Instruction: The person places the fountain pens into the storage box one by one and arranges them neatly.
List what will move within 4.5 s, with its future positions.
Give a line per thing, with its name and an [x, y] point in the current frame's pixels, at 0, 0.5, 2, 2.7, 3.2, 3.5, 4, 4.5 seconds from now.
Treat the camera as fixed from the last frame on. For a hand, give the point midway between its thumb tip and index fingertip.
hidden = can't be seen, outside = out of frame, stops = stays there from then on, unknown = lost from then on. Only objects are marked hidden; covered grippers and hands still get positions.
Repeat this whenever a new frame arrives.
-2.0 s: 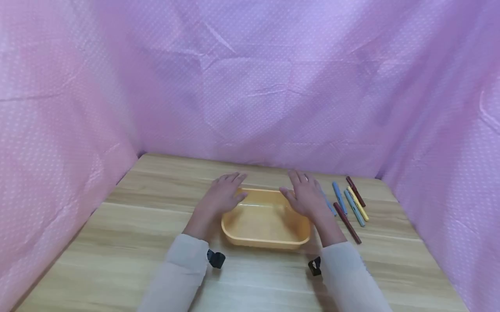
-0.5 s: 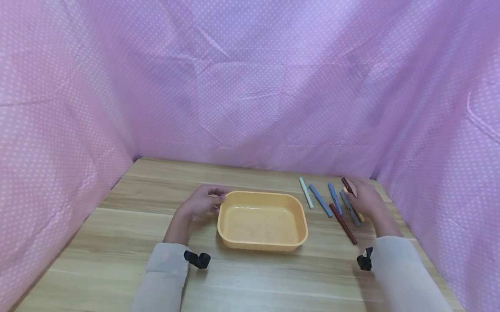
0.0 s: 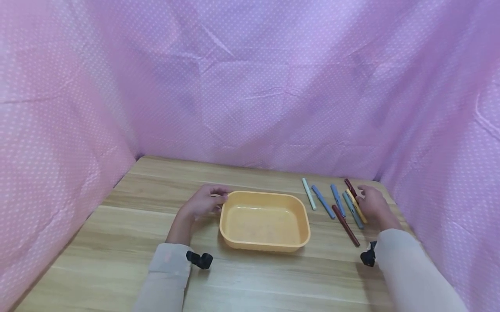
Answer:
dark red fountain pen: [353, 192] [353, 191] [358, 186] [360, 184] [355, 190] [350, 194] [342, 198] [324, 202]
right hand: [359, 192] [359, 195] [363, 192] [363, 189] [357, 196] [352, 199] [344, 203] [327, 208]

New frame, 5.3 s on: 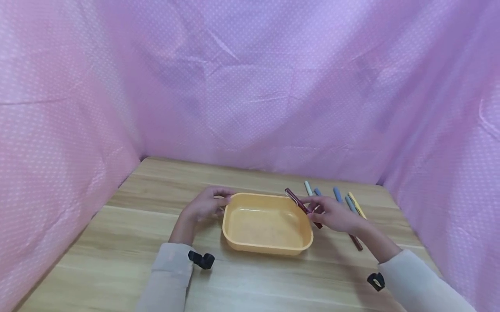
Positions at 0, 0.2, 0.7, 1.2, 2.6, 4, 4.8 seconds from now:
dark red fountain pen: [303, 207] [296, 206] [280, 209] [269, 214] [247, 221] [239, 222] [241, 222]
right hand: [302, 210] [295, 211] [279, 215] [268, 222] [242, 232] [238, 225] [245, 219]

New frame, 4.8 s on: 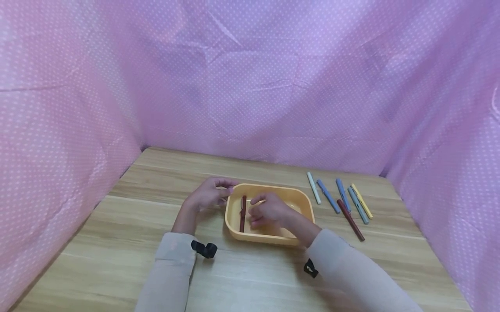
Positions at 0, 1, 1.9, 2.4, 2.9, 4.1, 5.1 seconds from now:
yellow fountain pen: [362, 201] [362, 201] [362, 201] [362, 201] [362, 201] [362, 201] [357, 188]
right hand: [247, 211] [283, 188] [330, 181] [355, 186] [368, 194] [365, 202] [357, 188]

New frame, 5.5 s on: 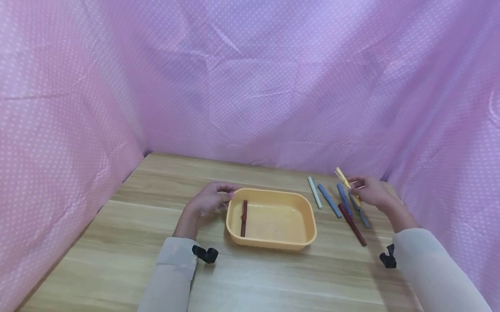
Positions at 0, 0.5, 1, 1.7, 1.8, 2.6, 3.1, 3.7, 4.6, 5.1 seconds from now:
yellow fountain pen: [348, 186] [335, 186] [320, 188] [306, 188] [304, 188] [285, 201] [274, 205] [266, 213] [258, 218] [252, 218]
right hand: [349, 186] [334, 187] [320, 188] [305, 190] [302, 190] [283, 203] [272, 207] [263, 216] [253, 221] [247, 220]

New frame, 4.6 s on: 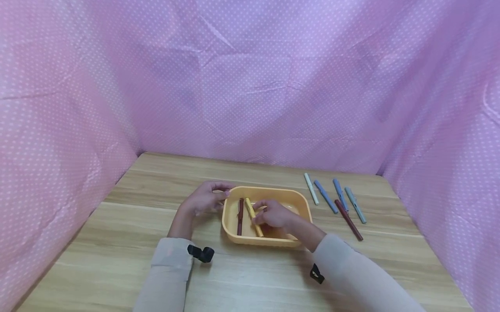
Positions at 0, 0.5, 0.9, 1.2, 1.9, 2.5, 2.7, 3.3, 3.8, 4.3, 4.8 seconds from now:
right hand: [249, 219] [243, 218] [242, 217] [242, 217] [254, 204] [271, 187] [278, 182] [299, 175] [324, 179] [343, 186] [358, 196]

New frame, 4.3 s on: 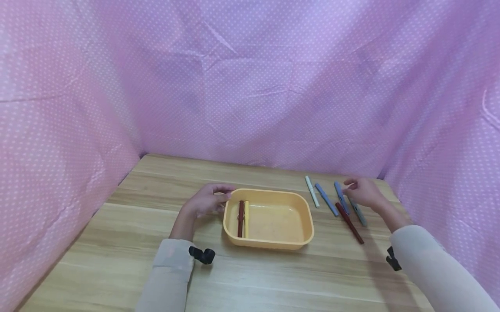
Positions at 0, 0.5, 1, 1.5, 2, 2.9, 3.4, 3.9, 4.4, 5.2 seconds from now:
gray-green fountain pen: [357, 210] [357, 210] [356, 209] [356, 208] [358, 206] [360, 200] [354, 199] [342, 195] [327, 192] [299, 195]
right hand: [344, 188] [359, 199] [356, 205] [353, 206] [357, 203] [360, 197] [352, 194] [338, 188] [321, 185] [291, 190]

